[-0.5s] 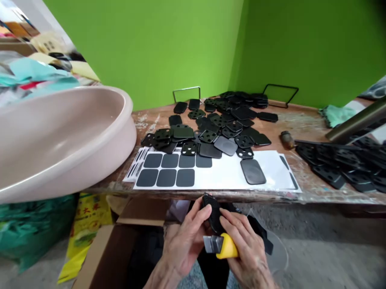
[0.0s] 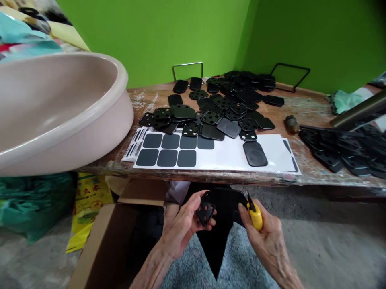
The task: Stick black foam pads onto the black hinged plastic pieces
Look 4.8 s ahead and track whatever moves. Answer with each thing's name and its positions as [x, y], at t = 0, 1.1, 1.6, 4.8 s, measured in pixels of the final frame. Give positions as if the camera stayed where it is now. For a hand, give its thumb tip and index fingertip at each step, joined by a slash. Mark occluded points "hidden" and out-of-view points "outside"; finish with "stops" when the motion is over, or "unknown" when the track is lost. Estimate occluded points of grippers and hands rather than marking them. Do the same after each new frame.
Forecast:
yellow utility knife: [255, 214] [250, 221] [281, 223] [214, 95]
black hinged plastic piece: [220, 210] [225, 204] [260, 209] hidden
left hand: [204, 198]/[211, 198] [216, 198]/[221, 191] [212, 202]/[215, 201] unknown
right hand: [240, 209]/[240, 212] [238, 208]/[236, 222] [265, 211]/[266, 219] [212, 98]/[216, 96]

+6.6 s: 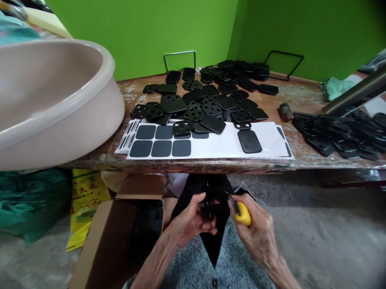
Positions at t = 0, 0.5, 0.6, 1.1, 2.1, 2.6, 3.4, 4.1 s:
yellow utility knife: [241, 212] [263, 207] [259, 209] [244, 217] [212, 217] [231, 198] [259, 166] [239, 113]
black hinged plastic piece: [212, 209] [218, 199] [217, 201] [215, 202] hidden hidden [189, 157] [154, 116]
black hinged plastic piece: [247, 137] [247, 137] [247, 137] [247, 137] [247, 137] [247, 137] [247, 137] [246, 123]
left hand: [206, 194]/[218, 205] [203, 200]/[211, 207] [202, 200]/[208, 210] [189, 191]/[202, 185] unknown
right hand: [236, 212]/[229, 203] [249, 195]/[248, 195] [250, 195]/[246, 195] [238, 202]/[238, 204] [229, 219]/[210, 203] [229, 203]/[224, 200] [246, 165]/[244, 167] [235, 115]/[236, 116]

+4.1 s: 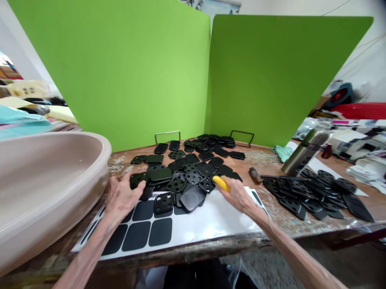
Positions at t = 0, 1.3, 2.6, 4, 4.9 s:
yellow utility knife: [221, 183] outside outside outside outside
black hinged plastic piece: [229, 191] [198, 248] outside outside outside
left hand: [147, 180]/[138, 172] [189, 254]/[199, 242] outside outside unknown
right hand: [218, 186]/[219, 185] [214, 284]/[202, 264] outside outside outside

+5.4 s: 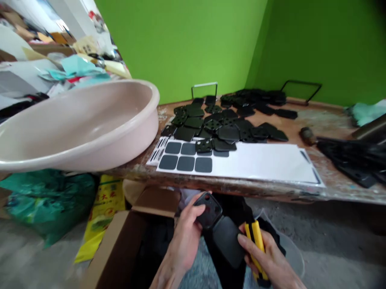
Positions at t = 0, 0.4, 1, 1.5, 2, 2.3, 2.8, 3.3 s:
yellow utility knife: [256, 247] [268, 225] [275, 184] [287, 108] [284, 112] [290, 111] [253, 217] [252, 254]
black hinged plastic piece: [220, 228] [223, 216] [231, 185] [197, 121] [190, 114] stops
black hinged plastic piece: [286, 113] [286, 113] [286, 113] [286, 113] [274, 110] [280, 110] [240, 189] [228, 221]
left hand: [205, 205]/[209, 194] [202, 173]/[202, 181] [202, 155]/[207, 161] [188, 116]/[184, 113] [184, 116]/[179, 113] [203, 127]/[202, 130] [238, 188]/[236, 178] [221, 212]/[231, 207]
right hand: [238, 230]/[238, 230] [246, 222]/[246, 225] [254, 189]/[251, 188] [281, 111]/[284, 110] [281, 112]/[284, 110] [285, 113]/[287, 116] [262, 210]/[251, 198] [254, 245]/[241, 225]

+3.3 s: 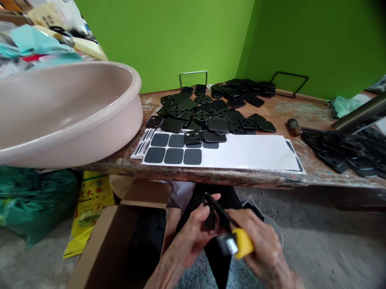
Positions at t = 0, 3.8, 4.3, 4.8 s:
yellow utility knife: [238, 243] [343, 116] [254, 99] [279, 145]
black hinged plastic piece: [216, 213] [337, 129] hidden hidden
black hinged plastic piece: [254, 100] [254, 100] [249, 98] [252, 142]
right hand: [240, 233]/[228, 216] [327, 120]/[327, 121] [251, 100]/[253, 96] [262, 149]/[257, 148]

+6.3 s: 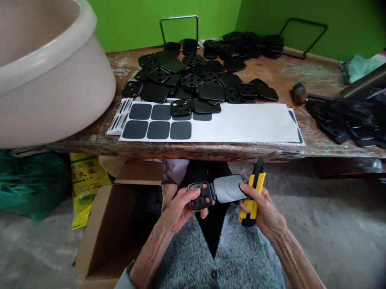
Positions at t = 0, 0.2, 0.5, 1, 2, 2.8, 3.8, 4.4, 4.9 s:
yellow utility knife: [253, 197] [249, 197] [247, 203] [244, 207] [244, 212] [248, 210] [238, 216] [205, 202] [230, 195]
black hinged plastic piece: [216, 192] [215, 191] [216, 185] [214, 187] [211, 190] [211, 193] [206, 193] [192, 189] [188, 203]
left hand: [201, 188]/[208, 189] [199, 186]/[207, 187] [192, 182]/[199, 168] [190, 177]/[199, 168] [188, 177]/[197, 167] [201, 186]/[201, 178] [182, 174]/[192, 167] [195, 183]/[200, 175] [191, 187]/[197, 181]
right hand: [241, 184]/[244, 188] [239, 186]/[242, 188] [239, 188]/[242, 193] [237, 191]/[240, 195] [234, 197]/[236, 204] [233, 200]/[237, 212] [229, 204]/[228, 208] [222, 206]/[203, 193] [218, 195]/[217, 195]

